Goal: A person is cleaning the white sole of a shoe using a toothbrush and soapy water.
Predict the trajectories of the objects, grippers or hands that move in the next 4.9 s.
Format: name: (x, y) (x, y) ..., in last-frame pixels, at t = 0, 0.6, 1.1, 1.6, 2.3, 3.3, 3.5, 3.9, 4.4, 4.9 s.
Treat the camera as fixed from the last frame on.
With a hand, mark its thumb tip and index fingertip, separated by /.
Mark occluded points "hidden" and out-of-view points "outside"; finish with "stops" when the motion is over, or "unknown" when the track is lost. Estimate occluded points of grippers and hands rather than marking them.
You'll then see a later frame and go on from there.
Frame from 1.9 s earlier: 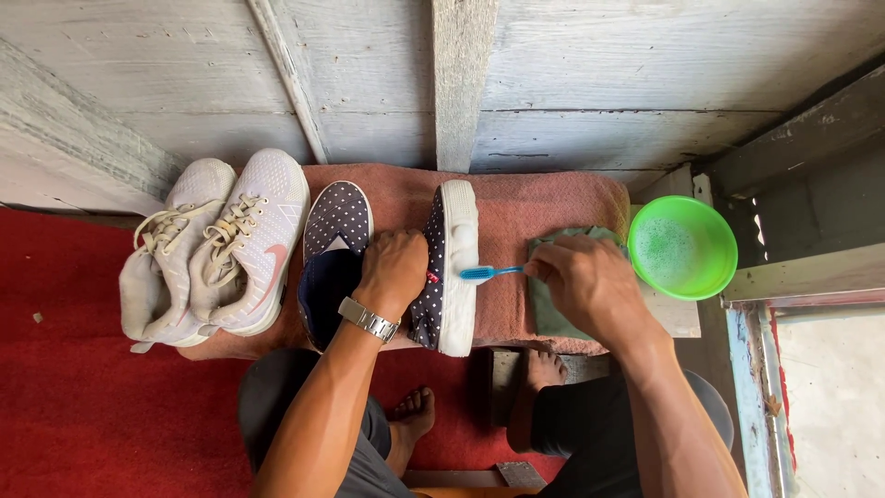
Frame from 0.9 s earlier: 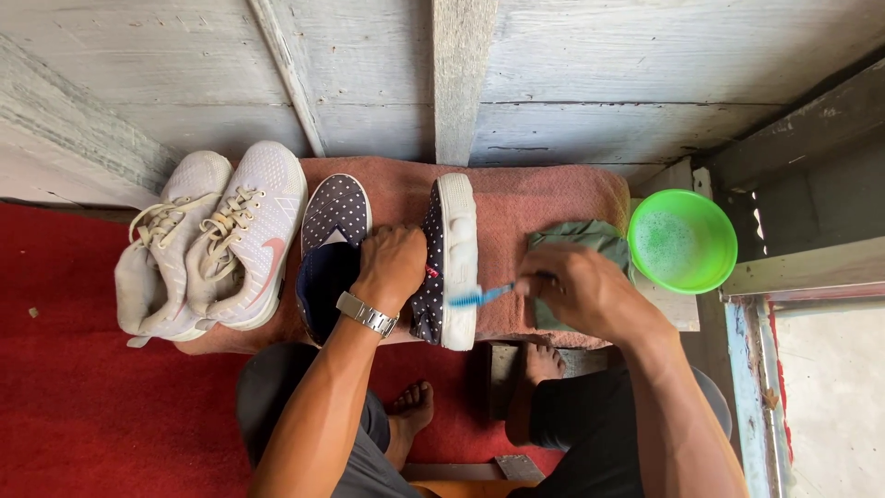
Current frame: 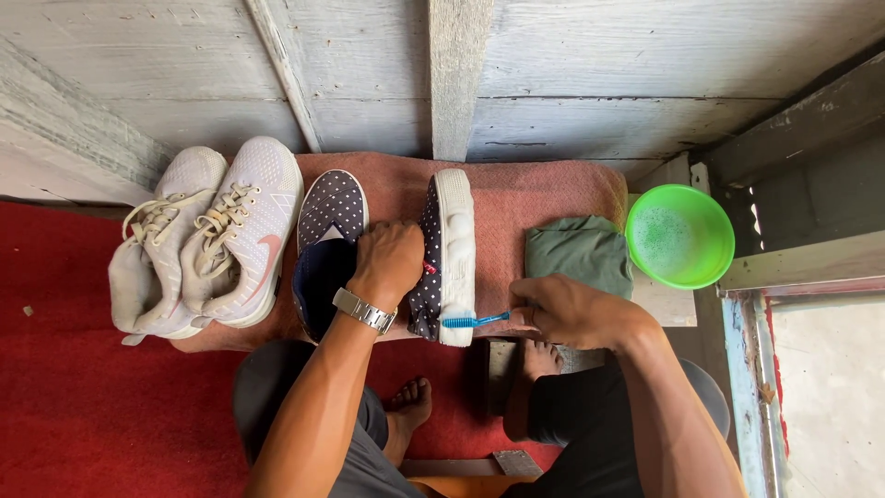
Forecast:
blue toothbrush: (483, 320) (485, 300) (483, 290) (487, 268) (488, 273) (489, 278) (487, 288) (489, 273) (483, 296) (482, 285)
right hand: (520, 314)/(527, 328) (537, 288)/(520, 307) (531, 278)/(512, 285) (528, 264)/(516, 271) (531, 270)/(514, 273) (531, 273)/(516, 281) (532, 281)/(515, 285) (534, 272)/(518, 284) (523, 282)/(515, 294) (526, 281)/(511, 287)

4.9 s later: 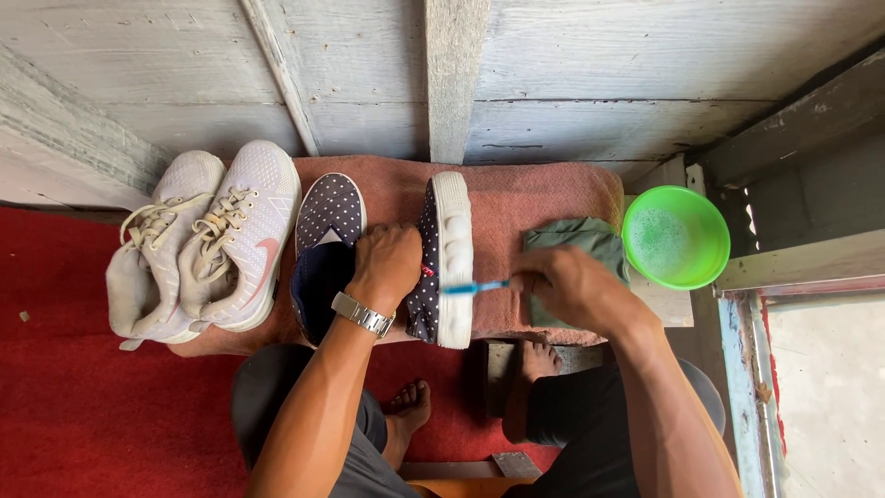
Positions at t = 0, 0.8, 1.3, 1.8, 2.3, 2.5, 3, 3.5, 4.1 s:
blue toothbrush: (481, 286) (487, 278) (479, 308) (480, 294) (485, 293) (482, 308) (480, 249) (479, 233) (484, 233)
right hand: (525, 282)/(510, 288) (527, 276)/(517, 286) (523, 295)/(501, 301) (528, 285)/(510, 291) (528, 286)/(513, 293) (524, 288)/(507, 295) (520, 243)/(523, 252) (519, 223)/(519, 233) (520, 232)/(521, 239)

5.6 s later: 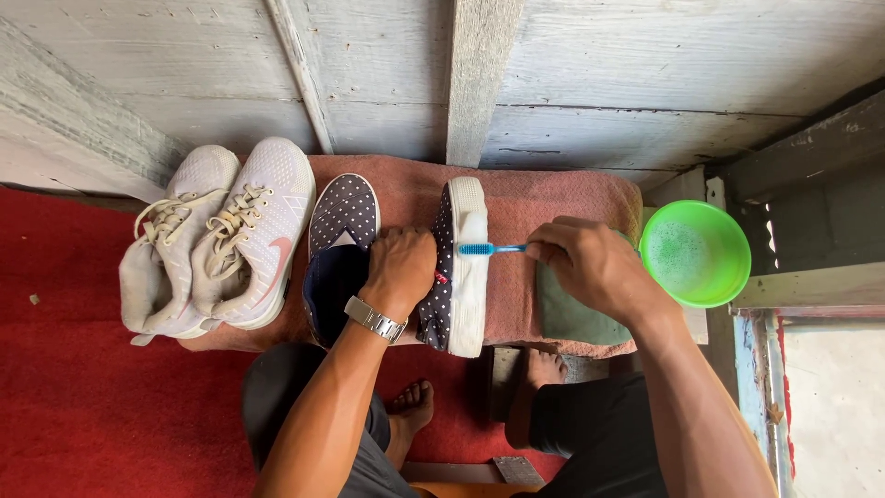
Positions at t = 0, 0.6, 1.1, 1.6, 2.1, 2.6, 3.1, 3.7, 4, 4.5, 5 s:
blue toothbrush: (498, 249) (496, 267) (496, 267) (495, 285) (490, 281) (496, 289) (496, 288) (496, 277) (499, 251) (496, 230) (492, 188)
right hand: (538, 257)/(528, 259) (533, 266)/(525, 269) (531, 262)/(526, 268) (530, 278)/(512, 270) (534, 275)/(515, 273) (533, 279)/(515, 278) (536, 281)/(514, 271) (532, 269)/(522, 271) (538, 263)/(528, 262) (536, 232)/(529, 233) (521, 188)/(525, 190)

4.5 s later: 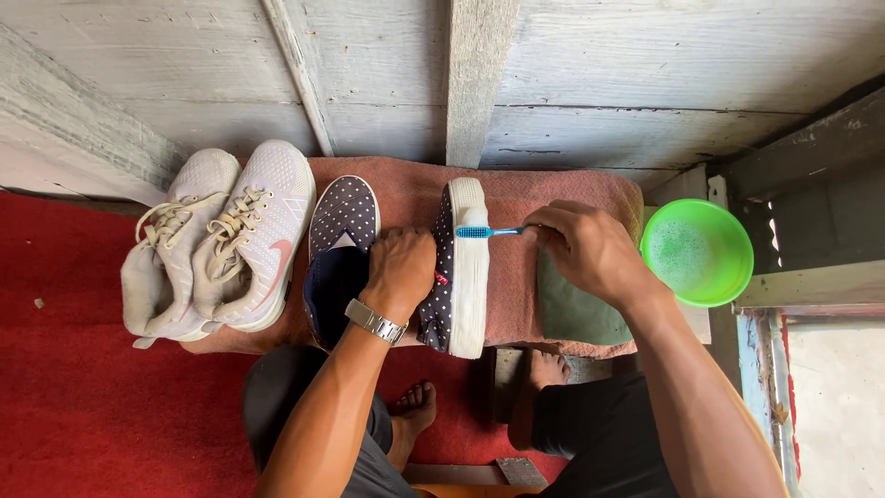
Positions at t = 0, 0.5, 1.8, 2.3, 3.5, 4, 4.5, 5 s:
blue toothbrush: (495, 231) (491, 190) (484, 185) (491, 171) (488, 192) (496, 179) (495, 188) (491, 199)
right hand: (535, 233)/(529, 234) (520, 189)/(524, 190) (514, 174)/(511, 178) (517, 169)/(518, 172) (523, 181)/(517, 189) (529, 177)/(523, 181) (527, 186)/(521, 192) (526, 191)/(520, 195)

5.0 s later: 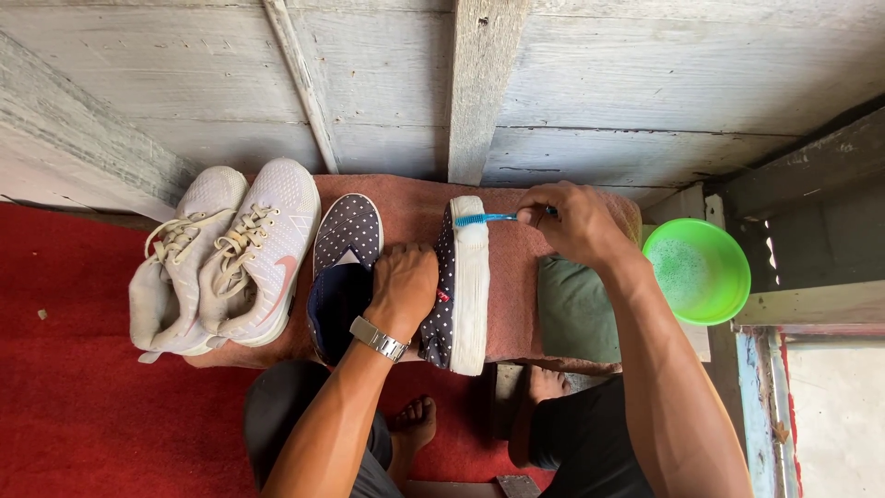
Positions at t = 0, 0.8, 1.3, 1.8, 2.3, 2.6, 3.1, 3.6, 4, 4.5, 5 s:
blue toothbrush: (492, 217) (506, 210) (490, 229) (497, 225) (504, 224) (502, 220) (493, 241) (496, 245) (497, 242) (496, 253) (507, 240)
right hand: (527, 210)/(520, 214) (538, 212)/(529, 213) (526, 217)/(519, 221) (530, 220)/(525, 223) (535, 224)/(530, 226) (533, 223)/(529, 225) (527, 231)/(517, 232) (526, 233)/(520, 234) (529, 234)/(522, 236) (531, 238)/(521, 237) (539, 235)/(531, 236)

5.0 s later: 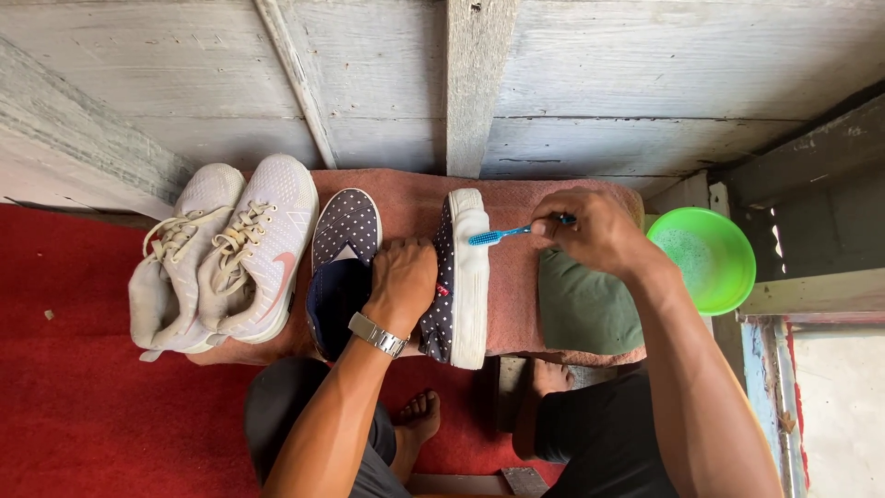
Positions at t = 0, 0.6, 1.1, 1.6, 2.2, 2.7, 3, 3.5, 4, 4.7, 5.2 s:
blue toothbrush: (506, 232) (497, 247) (495, 257) (493, 266) (501, 258) (493, 269) (507, 208) (496, 190) (492, 208) (491, 195) (491, 199)
right hand: (538, 227)/(530, 228) (530, 236)/(519, 233) (523, 245)/(512, 237) (523, 249)/(514, 242) (526, 245)/(520, 241) (522, 252)/(516, 248) (539, 215)/(534, 218) (530, 191)/(528, 193) (523, 206)/(520, 208) (519, 190)/(523, 194) (521, 188)/(522, 195)

